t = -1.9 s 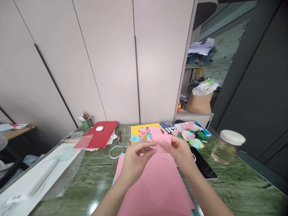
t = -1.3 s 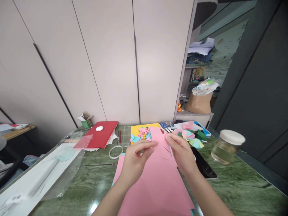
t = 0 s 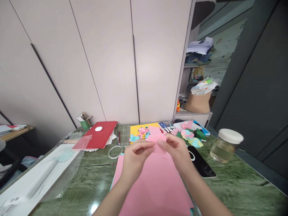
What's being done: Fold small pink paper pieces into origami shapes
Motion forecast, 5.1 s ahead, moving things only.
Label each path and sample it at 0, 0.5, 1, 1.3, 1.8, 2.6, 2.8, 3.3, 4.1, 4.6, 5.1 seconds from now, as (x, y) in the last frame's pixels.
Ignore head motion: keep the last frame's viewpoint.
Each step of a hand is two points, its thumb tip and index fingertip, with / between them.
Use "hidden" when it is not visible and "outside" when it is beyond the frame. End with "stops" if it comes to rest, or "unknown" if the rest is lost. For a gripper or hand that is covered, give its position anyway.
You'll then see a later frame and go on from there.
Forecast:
left hand: (154, 148)/(155, 146) (153, 148)/(150, 137) (153, 147)/(148, 134) (155, 147)/(149, 138) (156, 147)/(152, 140) (154, 147)/(151, 145) (153, 147)/(152, 144) (146, 140)/(149, 137) (156, 148)/(153, 142) (154, 148)/(150, 145) (152, 145)/(149, 142)
right hand: (159, 141)/(163, 148) (162, 138)/(164, 142) (157, 140)/(160, 147) (156, 142)/(162, 152) (160, 140)/(163, 146) (166, 135)/(168, 142) (166, 134)/(168, 141) (162, 137)/(165, 144) (158, 141)/(164, 151) (163, 136)/(166, 149) unknown

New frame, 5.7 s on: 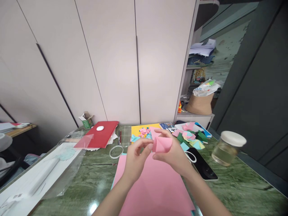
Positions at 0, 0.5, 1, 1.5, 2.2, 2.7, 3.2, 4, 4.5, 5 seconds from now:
small folded pink paper: (162, 145) (156, 148) (155, 148) (157, 157) (157, 155) (158, 158) (158, 152) stops
left hand: (153, 145)/(155, 145) (151, 143)/(149, 152) (150, 141)/(147, 153) (157, 150)/(152, 163) (151, 147)/(146, 157) (156, 148)/(150, 161) (154, 145)/(156, 144) (153, 149)/(157, 140) (154, 150)/(154, 143) (154, 150)/(152, 145)
right hand: (152, 156)/(155, 132) (163, 142)/(156, 132) (162, 146)/(157, 131) (163, 168)/(162, 168) (165, 172)/(157, 149) (165, 159)/(163, 160) (165, 158)/(160, 163) (158, 147)/(162, 146) (157, 147)/(158, 142) (156, 147)/(157, 151)

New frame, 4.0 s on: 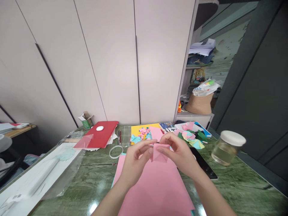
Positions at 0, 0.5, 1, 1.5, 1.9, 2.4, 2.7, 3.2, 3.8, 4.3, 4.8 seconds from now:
small folded pink paper: (160, 152) (160, 152) (160, 151) (160, 151) (161, 151) (162, 151) (162, 151) (164, 149) (164, 146) stops
left hand: (153, 149)/(157, 141) (154, 150)/(154, 143) (154, 150)/(152, 145) (153, 150)/(146, 149) (153, 151)/(154, 152) (153, 153)/(157, 153) (154, 152)/(159, 152) (156, 156)/(161, 147) (156, 154)/(158, 142) stops
right hand: (158, 147)/(162, 146) (157, 148)/(158, 142) (156, 147)/(157, 151) (157, 148)/(161, 153) (158, 147)/(161, 153) (158, 148)/(157, 151) (158, 147)/(158, 152) (160, 144)/(164, 151) (159, 144)/(166, 152) (160, 143)/(165, 151) (160, 144)/(162, 151)

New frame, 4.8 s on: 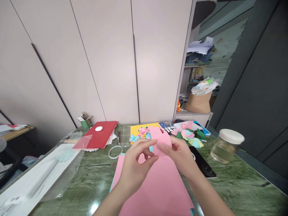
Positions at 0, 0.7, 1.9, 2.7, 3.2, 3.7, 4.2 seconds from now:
left hand: (154, 156)/(157, 141) (155, 155)/(159, 152) (155, 151)/(156, 149) (153, 150)/(155, 147) stops
right hand: (158, 143)/(160, 150) (160, 142)/(164, 152) (164, 137)/(167, 146) (164, 139)/(164, 148) (157, 143)/(164, 152) (160, 141)/(165, 152) (166, 138)/(169, 151)

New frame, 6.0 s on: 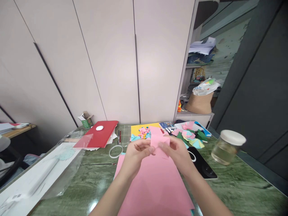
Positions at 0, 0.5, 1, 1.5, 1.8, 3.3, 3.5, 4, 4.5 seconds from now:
small folded pink paper: (160, 144) (159, 144) (160, 146) (155, 147) (155, 147) (158, 145) (155, 146) stops
left hand: (156, 148)/(154, 145) (156, 148)/(153, 141) (155, 147)/(151, 140) (158, 149)/(155, 143) (158, 148)/(154, 146) (153, 146)/(152, 139) (156, 146)/(151, 140) (147, 138)/(154, 136) (153, 146)/(153, 136)
right hand: (158, 142)/(160, 150) (156, 144)/(157, 149) (161, 141)/(167, 151) (160, 142)/(164, 151) (157, 145)/(164, 153) (165, 136)/(170, 148) (160, 139)/(167, 151) (162, 136)/(168, 149) (159, 139)/(166, 149)

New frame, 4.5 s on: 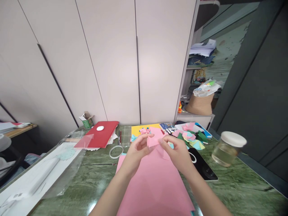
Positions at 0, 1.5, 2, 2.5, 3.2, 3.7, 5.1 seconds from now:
small folded pink paper: (156, 145) (157, 150) (153, 154) (159, 153) (158, 152) (157, 151) (160, 153)
left hand: (154, 147)/(154, 136) (152, 154)/(159, 142) (154, 146)/(151, 144) (153, 147)/(159, 143) (155, 149)/(157, 142) (153, 147)/(154, 139) (156, 155)/(155, 155)
right hand: (160, 139)/(167, 150) (160, 140)/(167, 149) (161, 153)/(152, 152) (155, 150)/(160, 150) (155, 144)/(157, 144) (155, 144)/(156, 148) (157, 147)/(160, 153)

